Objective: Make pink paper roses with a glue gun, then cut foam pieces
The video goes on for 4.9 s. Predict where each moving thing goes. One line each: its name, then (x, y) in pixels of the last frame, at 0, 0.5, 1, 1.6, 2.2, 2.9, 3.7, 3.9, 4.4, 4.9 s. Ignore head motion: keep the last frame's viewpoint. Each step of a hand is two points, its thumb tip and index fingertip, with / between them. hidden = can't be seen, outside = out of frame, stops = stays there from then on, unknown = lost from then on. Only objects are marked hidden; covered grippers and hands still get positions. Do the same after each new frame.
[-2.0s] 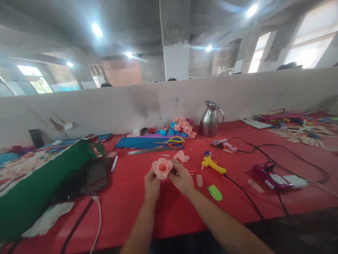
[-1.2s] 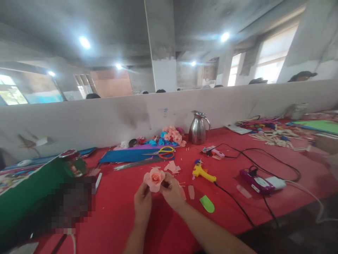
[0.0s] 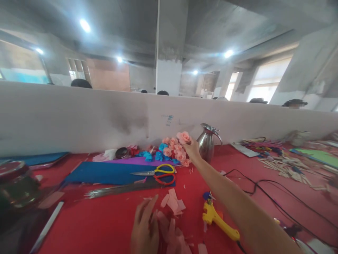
pink paper rose: (184, 138) (185, 137) (181, 146) (178, 152) (178, 152) (181, 153) stops
left hand: (152, 213)/(155, 198) (152, 214)/(158, 199) (157, 216)/(160, 200) (151, 216)/(159, 199) (150, 217)/(158, 199) (150, 213)/(155, 199) outside outside outside/(143, 244) (140, 248)/(140, 219)
right hand: (181, 141)/(183, 141) (183, 141)/(184, 140) (179, 149)/(180, 148) (181, 152)/(180, 146) (179, 151)/(178, 147) (196, 167)/(189, 166) outside outside outside outside

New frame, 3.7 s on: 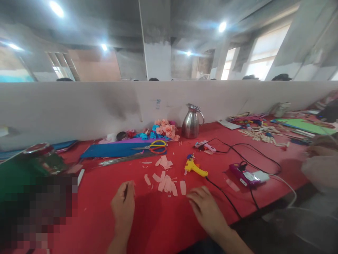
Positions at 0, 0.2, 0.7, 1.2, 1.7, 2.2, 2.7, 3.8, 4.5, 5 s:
pink paper scraps: (166, 183) (166, 183) (166, 183) (166, 183) (166, 183) (163, 182) (161, 175) (162, 173) (163, 180) (163, 180)
yellow glue gun: (194, 168) (194, 168) (194, 168) (194, 168) (194, 168) (194, 168) (194, 168) (194, 168) (191, 166) (193, 160)
left hand: (132, 183)/(134, 189) (136, 185)/(137, 188) (139, 195)/(141, 182) (140, 186)/(139, 173) (152, 177)/(149, 166) (164, 193)/(168, 174) (161, 171)/(162, 161) (161, 171)/(163, 162) (148, 168)/(148, 164) (147, 168)/(148, 164)
right hand: (194, 200)/(186, 199) (204, 195)/(199, 192) (203, 199)/(200, 194) (181, 216)/(172, 216) (187, 204)/(180, 196) (177, 197)/(162, 177) (161, 182)/(156, 184) (161, 176)/(155, 175) (201, 171)/(199, 168) unknown

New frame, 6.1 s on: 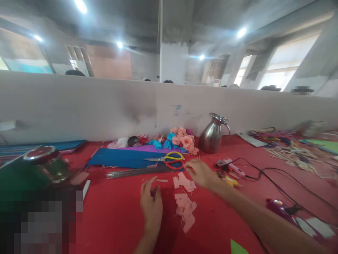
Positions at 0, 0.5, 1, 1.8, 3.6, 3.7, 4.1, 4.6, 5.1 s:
yellow and red scissors: (169, 159) (171, 161) (173, 177) stops
folded blue paper sheet: (132, 159) (132, 159) (136, 158) (140, 167) (146, 173) stops
purple paper stack: (145, 148) (145, 148) (145, 148) (145, 148) (145, 148) (141, 155) (141, 153) (141, 152) (142, 150)
left hand: (156, 187)/(156, 178) (149, 188)/(148, 176) (154, 190)/(157, 189) (151, 182)/(140, 177) (140, 180)/(129, 175) (141, 181)/(130, 174) (139, 184)/(128, 179) stops
right hand: (191, 169)/(186, 170) (181, 166)/(175, 160) (168, 165)/(167, 164) (162, 173)/(161, 173) (154, 162)/(154, 163) (150, 160)/(149, 159) (148, 155)/(149, 158) (151, 150)/(150, 151) (152, 149)/(151, 149)

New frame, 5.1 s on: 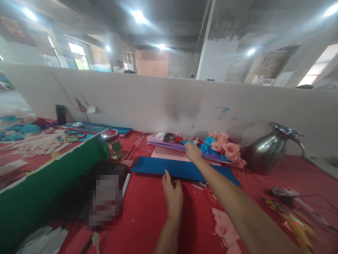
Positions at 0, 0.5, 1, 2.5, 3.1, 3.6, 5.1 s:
folded blue paper sheet: (181, 170) (182, 170) (185, 168) hidden (183, 213) (188, 215) (197, 224)
left hand: (176, 180)/(165, 170) (177, 180)/(168, 167) (184, 181)/(174, 165) unknown
right hand: (187, 147)/(185, 147) (186, 153)/(183, 152) (201, 201)/(198, 198) unknown

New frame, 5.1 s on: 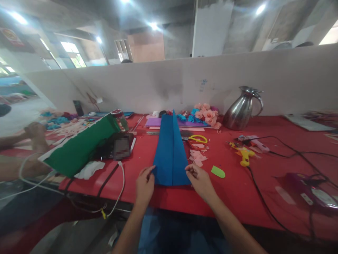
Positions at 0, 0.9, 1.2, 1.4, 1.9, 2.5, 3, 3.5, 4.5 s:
folded blue paper sheet: (171, 150) (172, 150) (172, 149) (168, 148) (168, 145) (166, 150) (165, 151) (164, 153) (160, 149)
green petal template: (218, 171) (218, 171) (218, 171) (218, 171) (218, 171) (218, 171) (217, 171) (219, 172) (153, 155)
left hand: (152, 174)/(155, 166) (176, 183)/(176, 169) (172, 180)/(173, 172) (165, 174)/(166, 167) (161, 169)/(158, 160) (158, 171)/(157, 164) (159, 177)/(157, 169) (149, 187)/(147, 181) (145, 172)/(146, 168)
right hand: (188, 171)/(186, 171) (190, 173)/(185, 168) (189, 171)/(183, 164) (178, 172)/(172, 160) (165, 188)/(154, 183) (190, 180)/(181, 179) (221, 170)/(217, 165) (227, 174)/(225, 170) (155, 158)/(155, 158)

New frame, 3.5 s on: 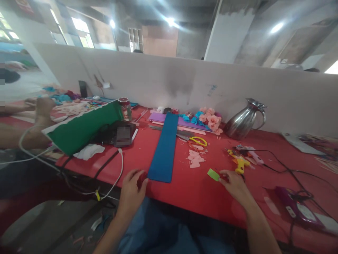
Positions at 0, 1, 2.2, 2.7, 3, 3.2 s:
green petal template: (214, 175) (156, 147) (145, 163) stops
left hand: (147, 177)/(145, 171) (145, 162)/(146, 159) (145, 166)/(143, 155) stops
right hand: (221, 178)/(219, 174) (158, 150)/(157, 150) (148, 162)/(150, 165) (149, 162)/(150, 164) stops

